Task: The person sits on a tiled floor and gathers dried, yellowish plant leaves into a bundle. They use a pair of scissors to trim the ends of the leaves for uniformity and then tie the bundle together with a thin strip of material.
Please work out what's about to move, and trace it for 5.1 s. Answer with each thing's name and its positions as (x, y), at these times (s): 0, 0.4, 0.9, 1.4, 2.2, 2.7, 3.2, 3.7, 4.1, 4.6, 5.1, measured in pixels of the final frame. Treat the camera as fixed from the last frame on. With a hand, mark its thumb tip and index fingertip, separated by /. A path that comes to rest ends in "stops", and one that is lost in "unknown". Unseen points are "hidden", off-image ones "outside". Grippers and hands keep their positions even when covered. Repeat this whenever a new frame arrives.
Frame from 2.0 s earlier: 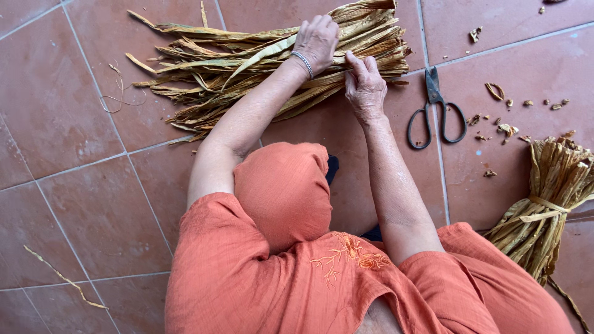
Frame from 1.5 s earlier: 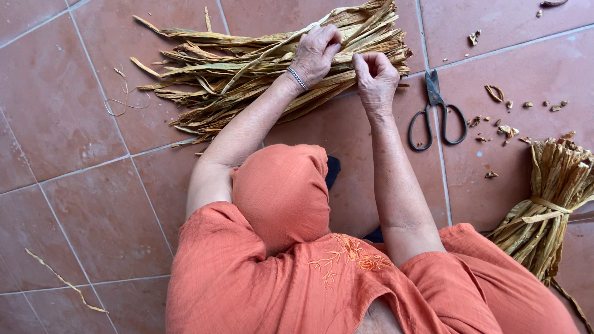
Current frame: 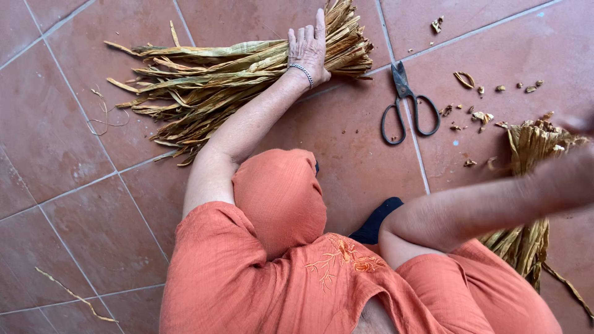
bundle of dried leaves: (265, 72) (266, 74) (282, 84) (284, 91) (271, 75) (268, 86) (276, 113) (283, 88) (283, 77) (285, 86) (284, 88)
thin dried leaf strip: hidden (426, 57) (379, 106) (349, 109) (364, 114) (362, 53) (357, 93) (360, 57) (349, 45) (358, 44) (356, 46)
left hand: (327, 74)/(317, 8) (326, 68)/(328, 37) (334, 59)/(338, 26) (349, 92)/(353, 46) (332, 63)/(334, 10) (341, 100)/(353, 44) (344, 146)/(350, 91) (342, 52)/(331, 5) (351, 52)/(342, 2) (344, 34)/(340, 24) (350, 37)/(353, 33)

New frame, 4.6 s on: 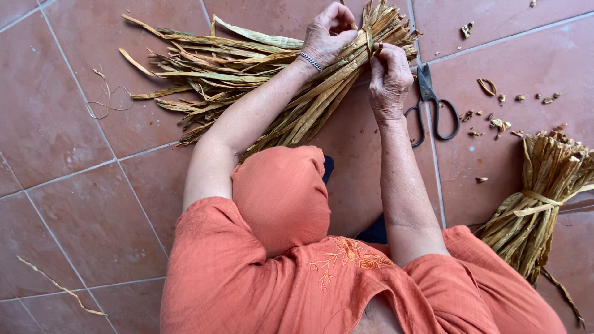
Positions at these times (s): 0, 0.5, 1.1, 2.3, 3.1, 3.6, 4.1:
thin dried leaf strip: (369, 42) (368, 44) (366, 51) (361, 68) (361, 51) stops
left hand: (355, 30)/(351, 20) (361, 34)/(364, 30) (364, 54)/(368, 47) (356, 66)/(360, 60) (357, 52)/(351, 45) (354, 57)/(350, 50) (347, 50)/(339, 46)
right hand: (374, 55)/(377, 52) (370, 55)/(371, 53) (367, 58)/(371, 56) (358, 64)/(365, 62) (365, 60)/(372, 49) (368, 62)/(371, 60) (377, 60)/(385, 57)

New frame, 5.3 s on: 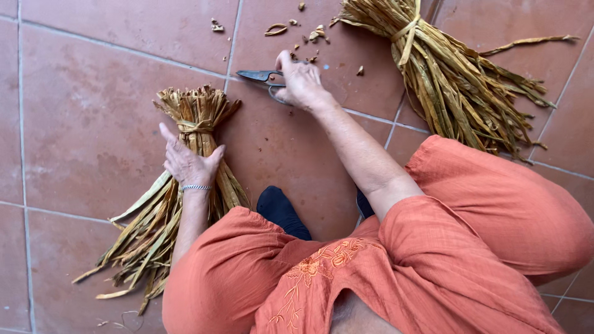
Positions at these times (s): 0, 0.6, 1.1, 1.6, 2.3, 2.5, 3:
bundle of dried leaves: (186, 190) (184, 176) (157, 162) (176, 70) (217, 30) (217, 31) (179, 14)
bundle of dried leaves: (441, 70) (441, 70) (483, 71) outside outside outside outside
black metal scissors: (274, 80) (428, 22) outside outside outside outside outside
thin dried leaf strip: (195, 128) (193, 116) (147, 106) hidden hidden hidden outside
left hand: (221, 150)/(156, 128) (217, 152)/(165, 130) (172, 147)/(135, 118) (187, 21)/outside outside outside outside
right hand: (281, 86)/(283, 62) (402, 36)/(449, 10) (439, 9)/outside outside outside outside outside

